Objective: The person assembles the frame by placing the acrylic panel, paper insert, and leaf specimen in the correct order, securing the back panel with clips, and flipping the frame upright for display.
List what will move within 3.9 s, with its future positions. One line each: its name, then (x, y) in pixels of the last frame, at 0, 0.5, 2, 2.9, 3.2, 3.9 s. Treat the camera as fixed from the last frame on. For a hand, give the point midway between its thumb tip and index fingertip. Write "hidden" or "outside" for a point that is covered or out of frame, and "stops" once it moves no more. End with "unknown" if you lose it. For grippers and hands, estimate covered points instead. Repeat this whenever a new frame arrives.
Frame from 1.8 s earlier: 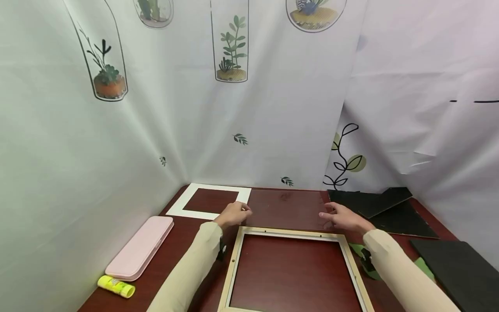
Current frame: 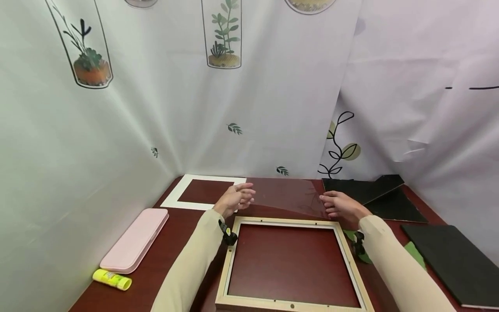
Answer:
clear acrylic panel: (285, 197) (284, 191) (291, 261) stops
left hand: (249, 191) (243, 185) (237, 274) (238, 277) (232, 274) (237, 272)
right hand: (322, 198) (322, 193) (345, 260) (345, 266) (338, 266) (337, 271)

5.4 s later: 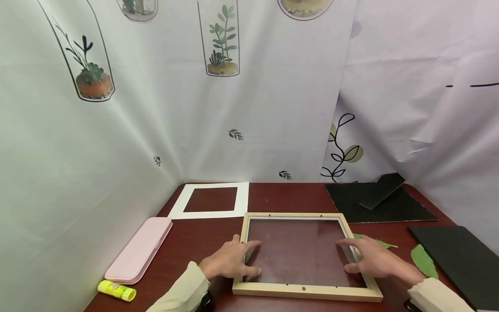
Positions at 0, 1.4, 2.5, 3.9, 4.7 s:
white paper mat insert: (211, 199) (213, 195) (286, 208) (299, 243) (299, 243)
left hand: (257, 261) (221, 209) unknown
right hand: (339, 259) (335, 244) (325, 208) (336, 246) (342, 255)

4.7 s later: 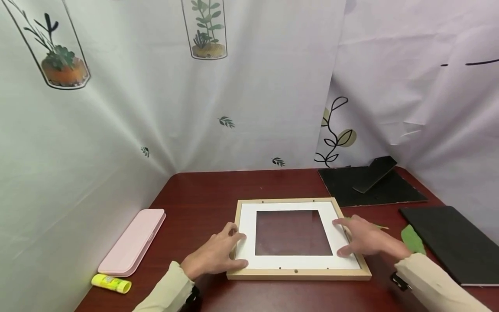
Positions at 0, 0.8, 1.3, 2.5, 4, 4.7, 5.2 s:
clear acrylic panel: (292, 233) (274, 213) stops
wooden picture frame: (292, 235) (275, 214) stops
white paper mat insert: (292, 232) (274, 213) stops
small green leaf: hidden hidden (369, 244) (358, 234) (260, 203) stops
left hand: (242, 255) (230, 232) stops
right hand: (334, 242) (318, 223) (370, 244) (369, 237) (267, 204) (263, 202) (284, 195)

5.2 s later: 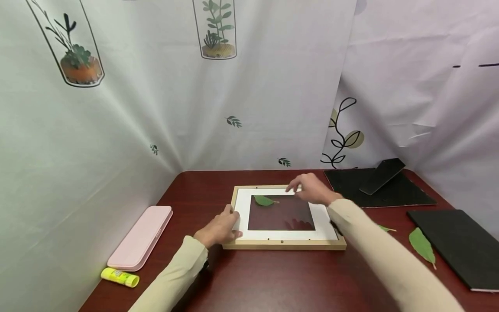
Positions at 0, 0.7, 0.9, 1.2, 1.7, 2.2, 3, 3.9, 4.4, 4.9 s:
long green leaf: (384, 229) (384, 229) (371, 227) (366, 224) (337, 215) (293, 211) (266, 218) stops
long green leaf: (422, 245) (422, 245) (422, 245) (422, 245) (422, 245) (422, 245) (422, 245) (422, 245) (410, 239) (403, 236)
right hand: (291, 195) (389, 228) (389, 230) (388, 228) (357, 216) (313, 209) (282, 216) (378, 233) unknown

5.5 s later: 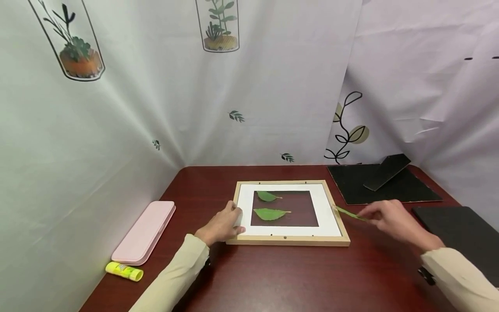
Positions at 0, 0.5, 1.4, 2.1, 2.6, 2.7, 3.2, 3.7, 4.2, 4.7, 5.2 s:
long green leaf: (349, 213) (306, 205) (296, 205) stops
black back panel with stand: (383, 183) (383, 183) (383, 183) (383, 183) (383, 184) (383, 184) (383, 184) (378, 184) (373, 184) (374, 188) (377, 181)
right hand: (365, 222) (320, 208) (301, 213) (332, 199) (366, 190) (370, 188) (379, 176) unknown

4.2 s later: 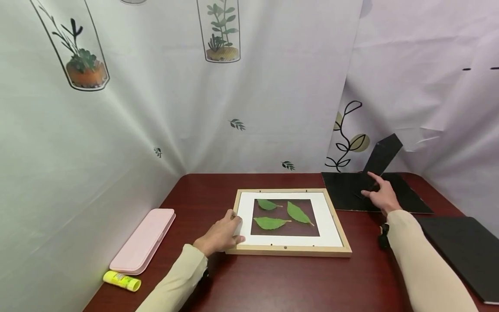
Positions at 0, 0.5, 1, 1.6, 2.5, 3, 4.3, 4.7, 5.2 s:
black back panel with stand: (374, 192) (376, 197) (378, 189) (334, 197) (286, 205) (286, 204) (289, 207) (286, 210) (286, 212)
left hand: (238, 236) (239, 234) (239, 234) (262, 205) (248, 204) (238, 208) (242, 219) stops
right hand: (368, 183) (375, 180) (373, 168) (328, 173) (302, 161) (322, 175) (326, 188) (322, 191) (322, 194)

